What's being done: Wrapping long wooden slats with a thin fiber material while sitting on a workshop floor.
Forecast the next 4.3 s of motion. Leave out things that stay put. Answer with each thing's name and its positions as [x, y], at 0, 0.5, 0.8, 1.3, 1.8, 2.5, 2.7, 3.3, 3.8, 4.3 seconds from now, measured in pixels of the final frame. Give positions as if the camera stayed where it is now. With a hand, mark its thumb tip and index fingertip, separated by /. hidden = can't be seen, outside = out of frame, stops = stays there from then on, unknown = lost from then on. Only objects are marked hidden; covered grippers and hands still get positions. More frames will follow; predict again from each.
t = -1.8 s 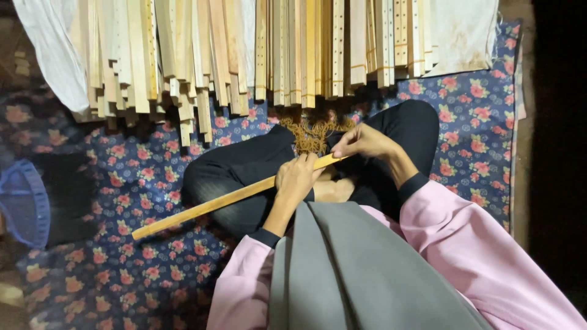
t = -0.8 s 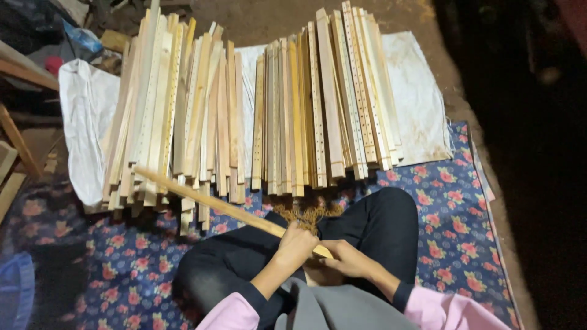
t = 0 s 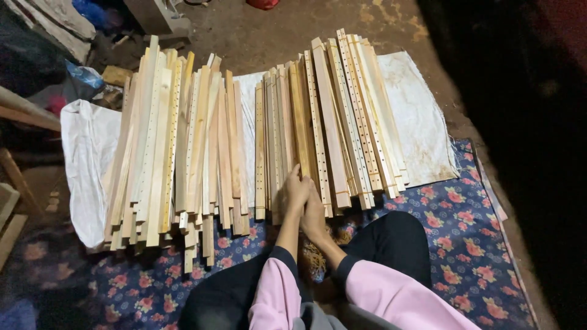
yellowish wooden slat bundle: [299, 126] [297, 128] [289, 152] stops
pale wooden slat bundle: hidden hidden hidden hidden [229, 152] [225, 146] [223, 142] [226, 199] [180, 190] [161, 202]
left hand: [307, 178]/[299, 164] [302, 188]/[302, 178] [298, 224]/[293, 217] [280, 261]/[273, 252] [237, 256]/[230, 248] [236, 229]/[233, 224] [239, 232]/[236, 226] [257, 231]/[258, 230] [229, 246]/[221, 238] [215, 249]/[213, 243]
right hand: [304, 196]/[311, 177] [295, 204]/[301, 185] [282, 243]/[286, 218] [272, 275]/[269, 264] [236, 235]/[233, 232] [236, 200]/[249, 204] [233, 195]/[245, 195] [258, 267]/[261, 264] [248, 252]/[243, 248] [253, 223]/[258, 213]

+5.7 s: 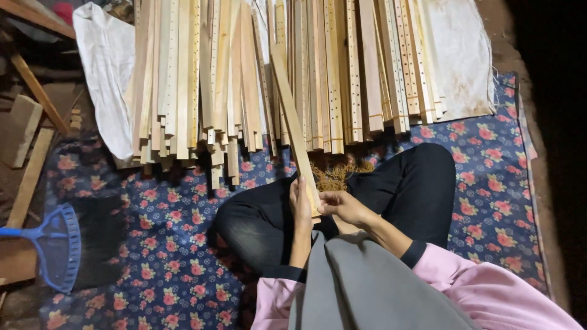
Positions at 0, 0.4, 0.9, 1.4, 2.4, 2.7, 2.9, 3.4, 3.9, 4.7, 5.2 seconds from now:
pale wooden slat bundle: [294, 130] [292, 143] [330, 151] [322, 197] [324, 201] [322, 202] [319, 205] [322, 203] [318, 206] [317, 203] [313, 208]
left hand: [304, 176]/[304, 176] [306, 187]/[298, 184] [275, 239]/[271, 223] [251, 238]/[239, 222] [343, 207]/[336, 189] [342, 208]/[334, 191] [340, 209]/[333, 193] [341, 210]/[335, 193] [363, 196]/[347, 187] [374, 191]/[361, 197] [372, 188]/[358, 194]
right hand: [318, 210]/[313, 198] [313, 207]/[326, 209] [344, 123]/[345, 110] [349, 187]/[356, 181] [393, 174]/[393, 166] [393, 174]/[393, 168] [391, 174]/[392, 170] [392, 176]/[394, 167] [392, 179]/[395, 170] [358, 164]/[360, 162] [365, 177]/[366, 173]

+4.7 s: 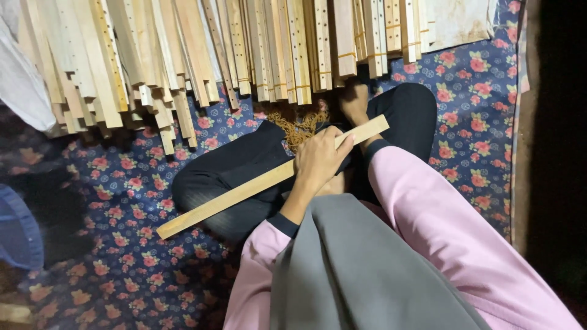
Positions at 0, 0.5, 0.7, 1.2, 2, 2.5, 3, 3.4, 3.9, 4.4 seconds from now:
pale wooden slat bundle: [272, 178] [270, 179] [269, 180] [268, 178] [267, 175] [264, 176] [263, 180] [262, 180] [263, 175] [254, 175]
thin tan rubber band: hidden hidden hidden [382, 121] [363, 146] [365, 116] [364, 133] [364, 133] [371, 133] [363, 132]
left hand: [353, 137]/[338, 142] [350, 133]/[335, 138] [349, 134]/[334, 139] [350, 133]/[335, 137] [341, 118]/[333, 123] [343, 129]/[334, 133] [348, 140]/[337, 144] [349, 139]/[339, 145] [293, 167]/[307, 190] [239, 172]/[243, 168]
right hand: [342, 88]/[345, 85] [347, 109]/[348, 102] [359, 106]/[354, 102] [382, 124]/[382, 76] [396, 180]/[382, 197] [383, 114]/[382, 101] [369, 133]/[361, 119] [363, 152]/[352, 131] [369, 146]/[364, 127] [365, 131]/[360, 122]

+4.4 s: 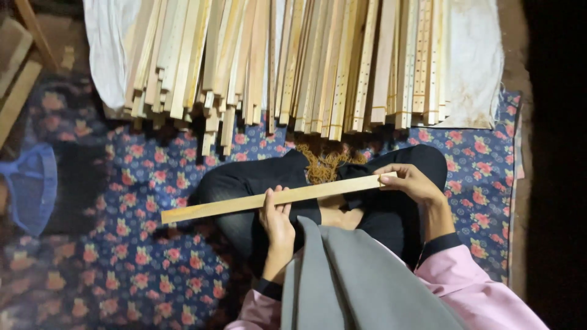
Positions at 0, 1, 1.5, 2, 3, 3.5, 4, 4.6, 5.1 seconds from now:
pale wooden slat bundle: [280, 197] [339, 112] [306, 184] [292, 190] [268, 205] [270, 206] [264, 209] [264, 208] [270, 206]
thin tan rubber band: [379, 181] [274, 214] [206, 236] [195, 242] hidden hidden hidden hidden hidden
thin tan rubber band: hidden hidden hidden hidden hidden hidden [349, 153] [340, 159] [356, 176]
left hand: [270, 190]/[271, 190] [355, 117]/[333, 92] [317, 190]/[307, 175] [309, 194]/[298, 180] [329, 168]/[321, 156] [331, 171]/[320, 165] [331, 175]/[322, 166] [330, 174]/[322, 168] [333, 169]/[324, 162]
right hand: [381, 179]/[377, 173] [334, 164]/[319, 156] [404, 140]/[397, 132] [377, 148]/[377, 140] [359, 150]/[352, 143] [348, 155]/[349, 158] [357, 155]/[352, 143] [337, 163]/[340, 152] [389, 191]/[379, 201]

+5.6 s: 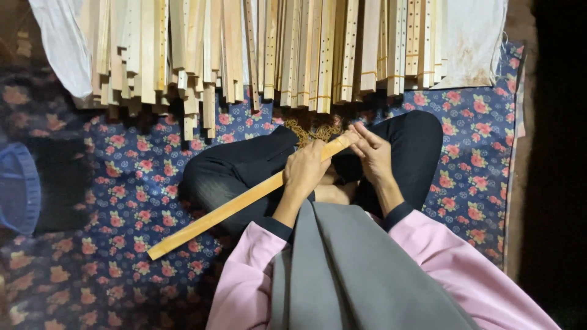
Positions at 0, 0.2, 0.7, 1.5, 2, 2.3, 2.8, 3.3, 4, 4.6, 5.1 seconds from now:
pale wooden slat bundle: [252, 194] [251, 198] [244, 199] [230, 101] outside outside outside outside stops
pinkish wooden slat: hidden hidden hidden hidden hidden hidden outside outside outside [271, 35] [268, 33]
brownish drilled wooden slat: [251, 50] [251, 50] [251, 50] [251, 50] [251, 50] [251, 50] [251, 50] [251, 50] [251, 50] outside outside
left hand: [327, 158]/[321, 150] [330, 162]/[323, 152] [333, 167]/[323, 159] [331, 146]/[331, 147] [342, 63]/[319, 45] [328, 48]/[313, 30] [320, 35]/[305, 22] [290, 56]/[287, 46] [263, 92]/[260, 89] [275, 90]/[277, 89] [273, 91]/[275, 91]
right hand: [355, 140]/[360, 124] [345, 147]/[343, 131] [345, 162]/[334, 150] [332, 171]/[330, 150] [330, 87]/[337, 67] [320, 67]/[322, 56] [310, 59]/[318, 38] [299, 61]/[301, 43] [264, 83]/[275, 68] [279, 67]/[284, 57] [282, 52]/[286, 48]

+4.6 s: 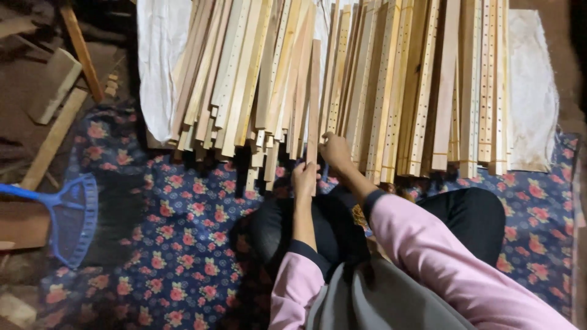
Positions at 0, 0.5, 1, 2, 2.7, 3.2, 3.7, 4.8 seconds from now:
pinkish wooden slat: [314, 117] [312, 116] [327, 109] [333, 108] [335, 118] [334, 120] [336, 123] [329, 120]
brownish drilled wooden slat: [328, 78] [328, 77] [316, 72] hidden hidden hidden hidden hidden
bunch of loose pale slats: [284, 64] [284, 64] [284, 64] [299, 63] [320, 65] [321, 67] [309, 75] [311, 77]
left hand: [313, 165]/[314, 162] [312, 166]/[312, 164] [325, 168]/[333, 169] [340, 165]/[336, 169] [337, 171]/[334, 165] [339, 173]/[332, 170] [338, 169]/[334, 161] [335, 169]/[329, 168]
right hand: [320, 146]/[324, 138] [323, 133]/[325, 129] [308, 131]/[315, 127] [298, 118]/[300, 113] [304, 126]/[304, 125] [301, 127]/[302, 128] [313, 106]/[323, 92] [336, 184]/[351, 191]

